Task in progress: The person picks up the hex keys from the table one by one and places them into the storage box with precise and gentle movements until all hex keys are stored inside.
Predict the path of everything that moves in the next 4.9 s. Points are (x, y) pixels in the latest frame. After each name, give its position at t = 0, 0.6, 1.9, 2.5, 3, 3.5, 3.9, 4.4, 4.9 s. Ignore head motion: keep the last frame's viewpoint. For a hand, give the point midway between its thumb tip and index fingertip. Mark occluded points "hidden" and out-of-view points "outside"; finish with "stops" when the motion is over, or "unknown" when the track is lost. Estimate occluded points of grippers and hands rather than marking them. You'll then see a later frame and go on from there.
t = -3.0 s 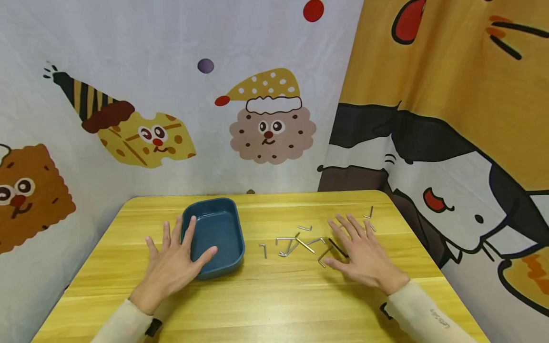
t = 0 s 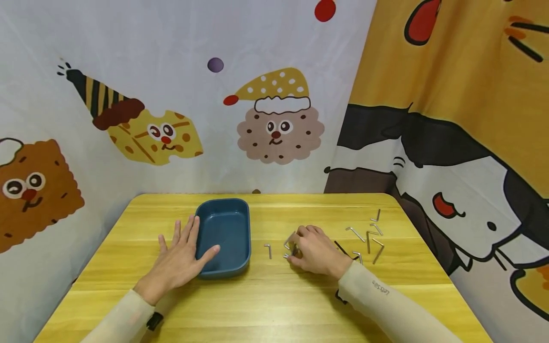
small thin silver hex key: (289, 246) (288, 247) (263, 240) (249, 229) (234, 225) (223, 223) (214, 227) (218, 226) (223, 226)
right hand: (289, 253) (289, 251) (262, 240) (247, 230) (232, 226) (222, 224) (215, 226) (214, 224) (219, 225)

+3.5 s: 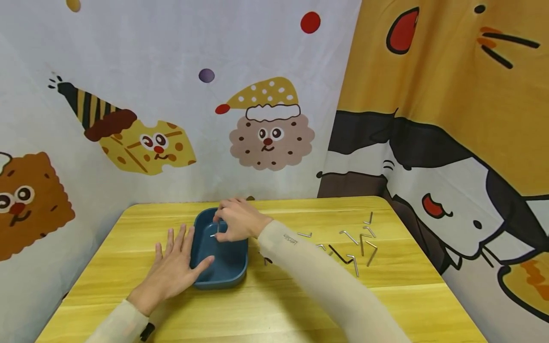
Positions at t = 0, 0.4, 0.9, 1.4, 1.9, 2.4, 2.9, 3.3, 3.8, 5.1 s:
right hand: (216, 231) (209, 233) (208, 231) (213, 232) (225, 232) (241, 237) (255, 243) (263, 249) (262, 259) (263, 261)

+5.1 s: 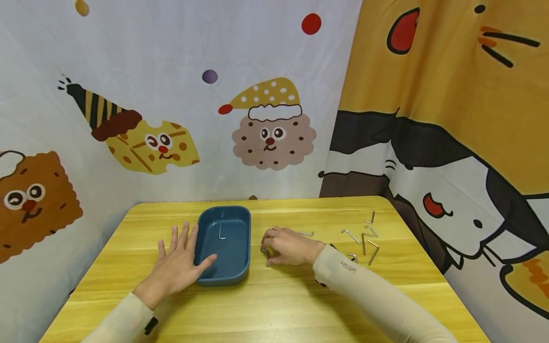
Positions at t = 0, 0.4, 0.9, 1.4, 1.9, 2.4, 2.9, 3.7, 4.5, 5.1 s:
short silver hex key: (268, 254) (268, 254) (267, 252) (265, 248) (263, 243) (257, 236) (250, 232) (238, 226) (225, 224) (227, 227)
right hand: (265, 260) (266, 261) (264, 257) (263, 251) (262, 245) (257, 238) (248, 233) (237, 230) (223, 228) (225, 229)

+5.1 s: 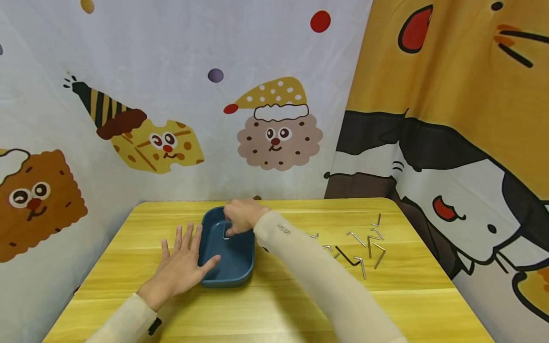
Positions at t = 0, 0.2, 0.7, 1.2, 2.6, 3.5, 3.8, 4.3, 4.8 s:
right hand: (229, 230) (229, 228) (230, 224) (240, 228) (264, 237) (292, 243) (301, 245) (313, 250) (317, 254)

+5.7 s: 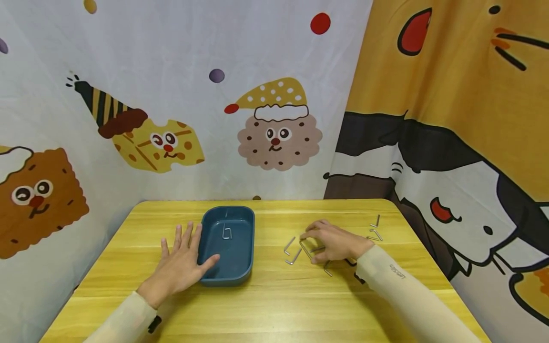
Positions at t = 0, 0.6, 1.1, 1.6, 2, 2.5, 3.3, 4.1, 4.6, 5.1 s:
long gold hex key: (305, 249) (306, 249) (305, 249) (302, 247) (298, 244) (288, 241) (271, 237) (252, 232) (243, 229) (231, 229)
right hand: (308, 250) (307, 251) (307, 253) (304, 249) (300, 246) (291, 243) (272, 238) (253, 234) (244, 232) (231, 231)

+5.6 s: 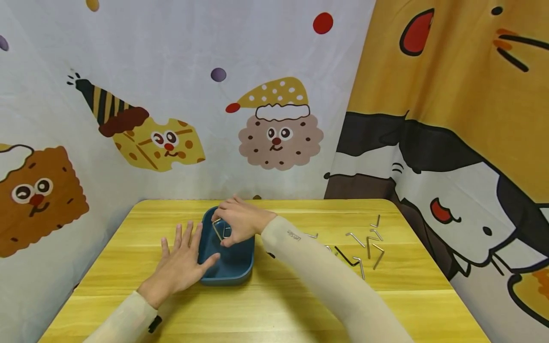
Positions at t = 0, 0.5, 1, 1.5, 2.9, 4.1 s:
long gold hex key: (217, 232) (215, 236) (218, 242) stops
right hand: (217, 233) (214, 239) (213, 238) (221, 236) (250, 241) (288, 245)

